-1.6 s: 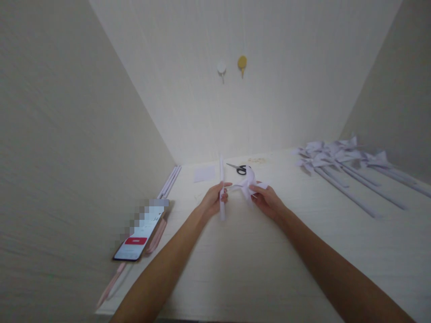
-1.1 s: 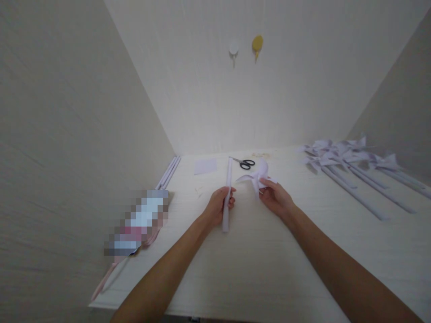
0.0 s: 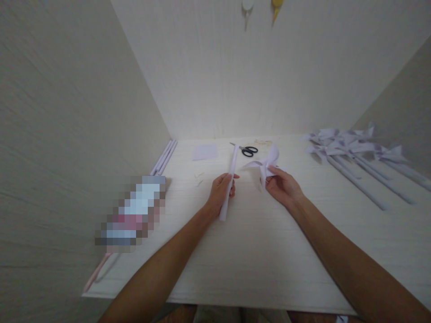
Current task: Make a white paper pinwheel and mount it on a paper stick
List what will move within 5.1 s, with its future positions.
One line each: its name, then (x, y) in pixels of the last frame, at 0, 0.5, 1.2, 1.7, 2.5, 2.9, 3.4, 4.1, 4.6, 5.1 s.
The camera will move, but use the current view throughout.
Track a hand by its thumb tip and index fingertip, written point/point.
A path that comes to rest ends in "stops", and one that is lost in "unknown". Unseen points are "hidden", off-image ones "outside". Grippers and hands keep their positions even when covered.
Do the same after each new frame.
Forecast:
left hand: (233, 174)/(238, 178) (234, 174)/(238, 179) (235, 174)/(239, 179) (237, 176)/(239, 179) (237, 176)/(239, 179) (237, 175)/(241, 179) (238, 176)/(242, 178) (239, 178)/(242, 174) (240, 179)/(241, 171) (230, 174)/(235, 169)

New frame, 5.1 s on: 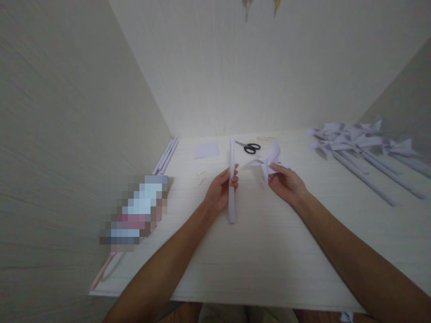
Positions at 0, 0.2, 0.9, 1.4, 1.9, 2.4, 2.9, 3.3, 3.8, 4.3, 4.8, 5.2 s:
rolled white paper stick: (232, 181) (229, 185) (234, 190) (233, 190) (235, 193) (239, 197) (244, 197) (245, 200) (248, 205) stops
left hand: (232, 172)/(237, 166) (228, 168)/(234, 165) (235, 175)/(241, 165) (235, 178)/(239, 166) (240, 181)/(240, 169) (246, 180)/(245, 171) (248, 180)/(248, 175) (251, 183)/(250, 175) (258, 190)/(254, 177) (260, 190)/(256, 178) stops
right hand: (269, 166)/(273, 161) (269, 165)/(273, 161) (269, 165)/(273, 162) (269, 166)/(271, 161) (269, 165)/(272, 160) (271, 164)/(273, 160) (272, 164)/(275, 159) (276, 162)/(276, 160) (275, 162)/(275, 161) (269, 162)/(270, 163) (267, 165)/(269, 162) (266, 165)/(263, 164)

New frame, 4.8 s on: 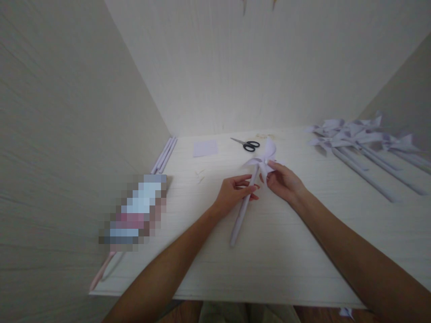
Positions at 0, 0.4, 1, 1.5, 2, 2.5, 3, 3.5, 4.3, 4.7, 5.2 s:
rolled white paper stick: (246, 202) (245, 202) (249, 194) (255, 184) (254, 173) (257, 172) (254, 170) stops
white paper pinwheel head: (264, 161) (263, 161) (271, 158) (284, 152) (270, 131) (267, 129) (258, 127) (264, 125) (259, 125) (269, 122) (268, 125)
left hand: (258, 188)/(255, 175) (260, 189)/(257, 175) (258, 190)/(258, 178) (261, 192)/(258, 194) (256, 185)/(258, 190) (260, 190)/(260, 195) (261, 186)/(259, 192) (262, 188)/(260, 191) (262, 189)/(259, 194) stops
right hand: (266, 163)/(269, 159) (265, 163)/(262, 161) (274, 158)/(273, 155) (283, 153)/(277, 154) (254, 175)/(250, 173) (255, 171)/(255, 170) (251, 175)/(247, 174) (253, 173)/(250, 172) stops

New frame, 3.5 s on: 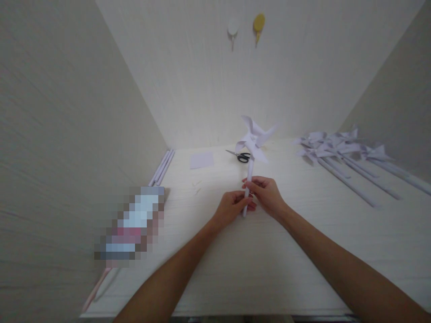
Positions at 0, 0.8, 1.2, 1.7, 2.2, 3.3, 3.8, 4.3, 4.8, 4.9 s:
rolled white paper stick: (249, 179) (248, 179) (250, 177) (250, 179) (252, 178) (301, 153) outside outside stops
white paper pinwheel head: (254, 140) (249, 140) (258, 137) (257, 139) (258, 135) (265, 124) (393, 156) (405, 165) (400, 169) (403, 169)
right hand: (246, 183)/(243, 182) (245, 182)/(244, 186) (247, 180)/(244, 183) (246, 180)/(243, 184) (247, 179)/(243, 181) (313, 165)/(307, 169) outside outside outside outside

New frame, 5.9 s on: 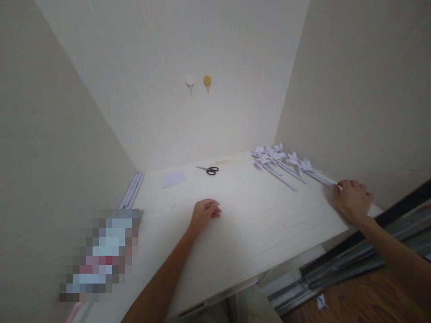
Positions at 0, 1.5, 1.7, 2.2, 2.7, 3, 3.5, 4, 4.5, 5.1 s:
rolled white paper stick: (325, 179) (318, 173) stops
left hand: (219, 205)/(219, 207) (202, 193)/(201, 202) (205, 194)/(201, 202) (200, 192)/(200, 202) (202, 193)/(202, 202) (203, 193)/(203, 203) (204, 193)/(202, 202) (199, 183)/(199, 190) (181, 171)/(177, 170) (182, 174)/(166, 173)
right hand: (334, 185)/(338, 186) (205, 200)/(208, 205) stops

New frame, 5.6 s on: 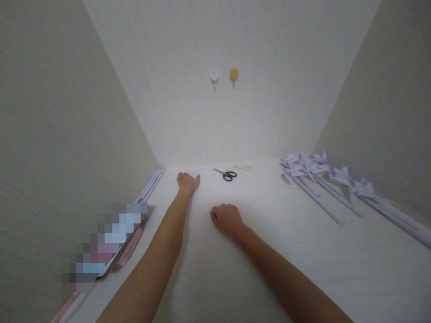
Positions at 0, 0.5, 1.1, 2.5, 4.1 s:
left hand: (198, 176)/(183, 173) (198, 176)/(185, 172) (198, 175)/(186, 172) (198, 175)/(188, 171) (199, 180)/(195, 174)

